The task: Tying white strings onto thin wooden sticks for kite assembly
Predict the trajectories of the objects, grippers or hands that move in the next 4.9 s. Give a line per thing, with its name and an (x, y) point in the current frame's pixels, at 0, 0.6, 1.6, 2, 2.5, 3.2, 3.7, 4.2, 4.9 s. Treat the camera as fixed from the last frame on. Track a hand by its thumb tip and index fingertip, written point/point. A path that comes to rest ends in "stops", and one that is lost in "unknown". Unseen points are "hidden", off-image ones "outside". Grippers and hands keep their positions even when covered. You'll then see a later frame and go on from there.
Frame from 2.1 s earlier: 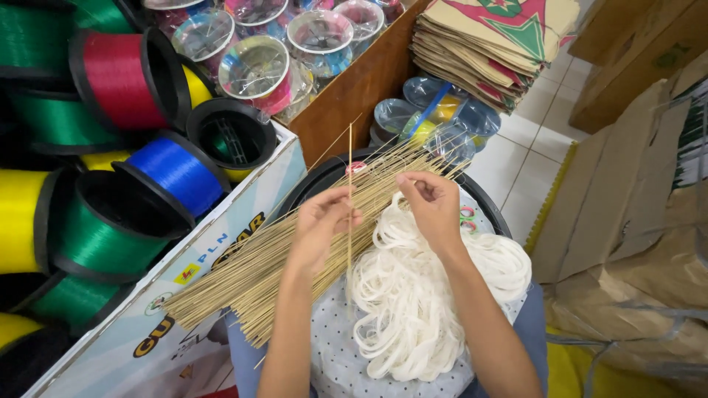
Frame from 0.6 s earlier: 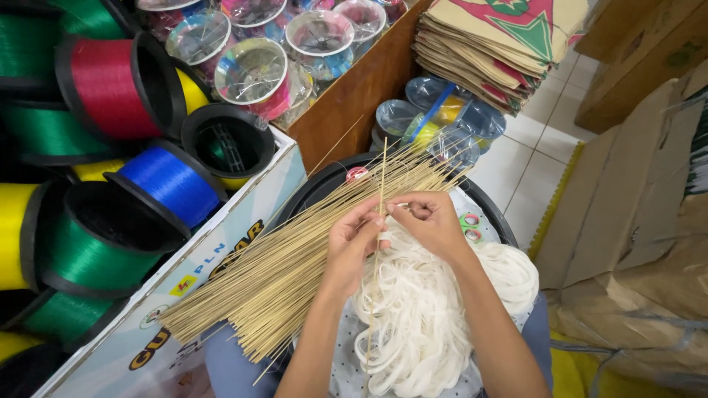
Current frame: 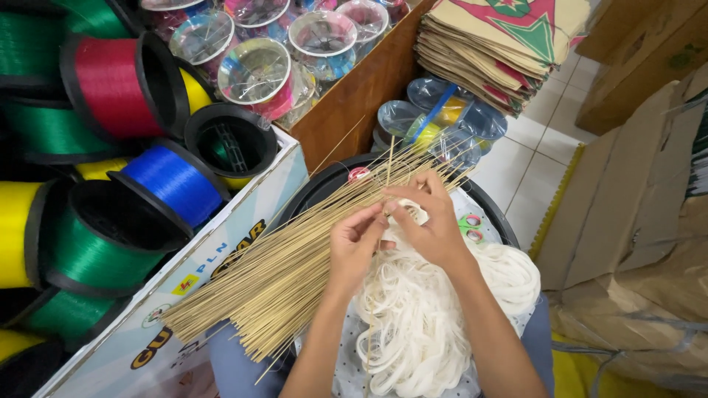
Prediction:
right hand: (390, 201)/(383, 184) (388, 202)/(383, 202) (382, 204)/(379, 198) (388, 209)/(383, 206) (388, 207)/(384, 208) (389, 209)/(386, 209) (389, 211)/(386, 211) (398, 219)/(396, 216) (392, 209)/(390, 208)

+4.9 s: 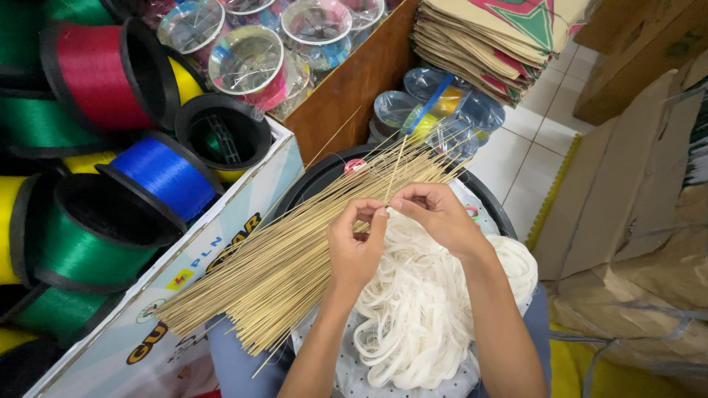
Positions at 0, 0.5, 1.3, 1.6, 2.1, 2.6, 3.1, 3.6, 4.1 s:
left hand: (383, 211)/(383, 207) (383, 211)/(385, 208) (364, 209)/(368, 207) (361, 210)/(366, 206) (379, 215)/(381, 194) (395, 217)/(394, 200) (391, 218)/(391, 199) (376, 213)/(376, 196) (380, 218)/(380, 202)
right hand: (390, 201)/(387, 201) (383, 205)/(381, 206) (395, 205)/(395, 202) (396, 206)/(396, 205) (398, 201)/(397, 198) (402, 195)/(403, 192) (401, 201)/(402, 198) (402, 205)/(395, 207) (462, 160)/(455, 157)

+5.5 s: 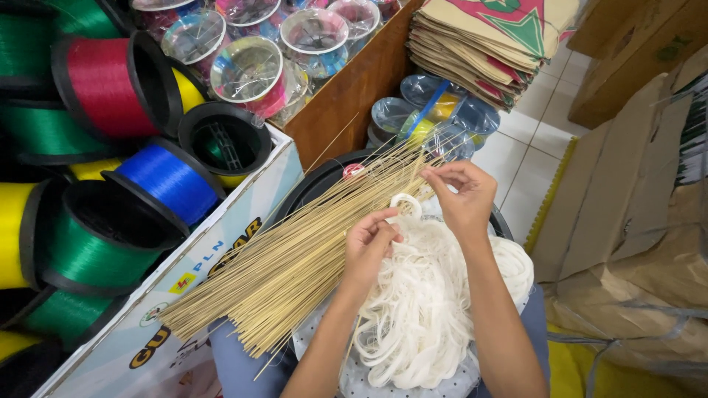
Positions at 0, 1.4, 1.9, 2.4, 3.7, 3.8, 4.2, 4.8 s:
thin wooden stick: (377, 259) (357, 249) (364, 249) (350, 249) (383, 260) (383, 261) (372, 259) (346, 252)
left hand: (397, 227)/(399, 211) (364, 207)/(361, 188) (372, 211)/(369, 191) (349, 204)/(344, 187) (406, 233)/(409, 217) (406, 232)/(409, 217) (394, 224)/(395, 208) (354, 206)/(351, 190)
right hand: (420, 172)/(432, 168) (421, 202)/(431, 209) (400, 195)/(400, 180) (395, 217)/(388, 222) (437, 163)/(450, 155) (437, 162)/(450, 157) (421, 172)/(431, 166) (413, 184)/(407, 179)

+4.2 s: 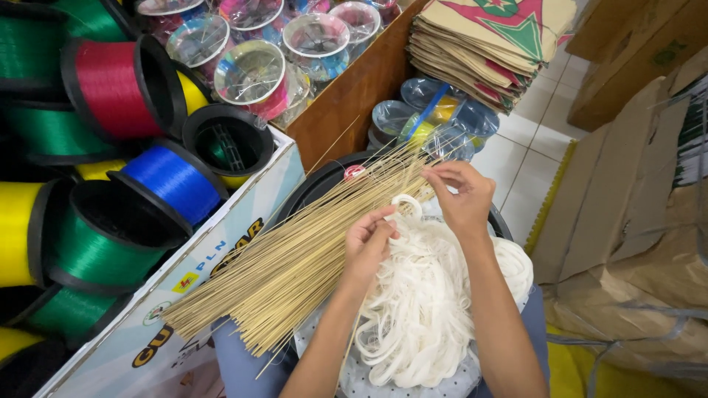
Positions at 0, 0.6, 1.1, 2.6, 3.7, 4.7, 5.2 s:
thin wooden stick: (373, 259) (348, 252) (344, 248) (360, 252) stops
left hand: (395, 224)/(396, 209) (355, 206)/(353, 190) (345, 204)/(343, 188) (367, 209)/(365, 192) (377, 209)/(374, 196) (362, 207)/(359, 196) (366, 205)/(363, 192)
right hand: (422, 172)/(432, 167) (414, 185)/(407, 179) (417, 207)/(428, 218) (378, 200)/(372, 195) (384, 205)/(380, 200) (379, 202)/(370, 196) (371, 213)/(365, 179)

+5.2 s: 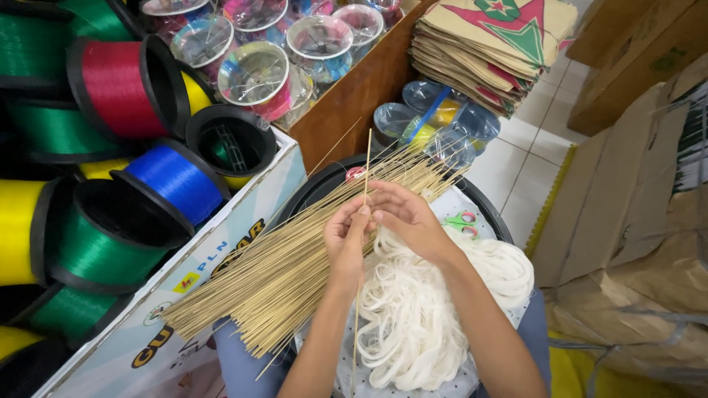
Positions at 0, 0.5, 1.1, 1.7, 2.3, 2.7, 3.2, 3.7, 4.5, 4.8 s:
thin wooden stick: (361, 254) (354, 253) (355, 254) (369, 257) (384, 265) (385, 266) (367, 258) (356, 257) (370, 258) (358, 254)
left hand: (369, 208)/(366, 195) (359, 207)/(355, 195) (361, 207)/(357, 193) (379, 215)/(378, 204) (409, 232)/(410, 220) (412, 234)/(413, 222) (378, 215)/(378, 203) (363, 207)/(360, 195) (381, 213)/(378, 200) (365, 207)/(362, 195)
right hand: (375, 216)/(368, 182) (392, 206)/(383, 202) (381, 208)/(373, 187) (465, 164)/(456, 159) (436, 168)/(447, 160) (439, 170)/(454, 170) (420, 186)/(415, 173) (424, 221)/(429, 228) (419, 224)/(425, 225) (431, 188)/(427, 187)

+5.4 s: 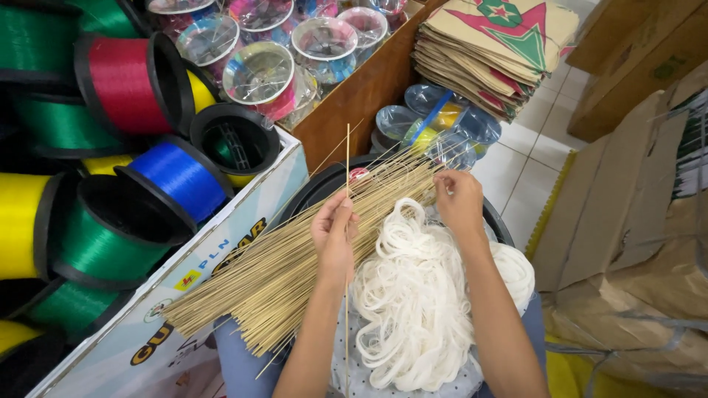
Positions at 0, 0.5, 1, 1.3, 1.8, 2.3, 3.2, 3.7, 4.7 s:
right hand: (435, 182)/(434, 179) (423, 157)/(421, 161) (422, 163)/(418, 162) (421, 162)/(417, 164) (420, 161)/(419, 164) (434, 158)/(432, 156) (454, 148)/(462, 137) (470, 142)/(468, 135) (437, 161)/(433, 157)

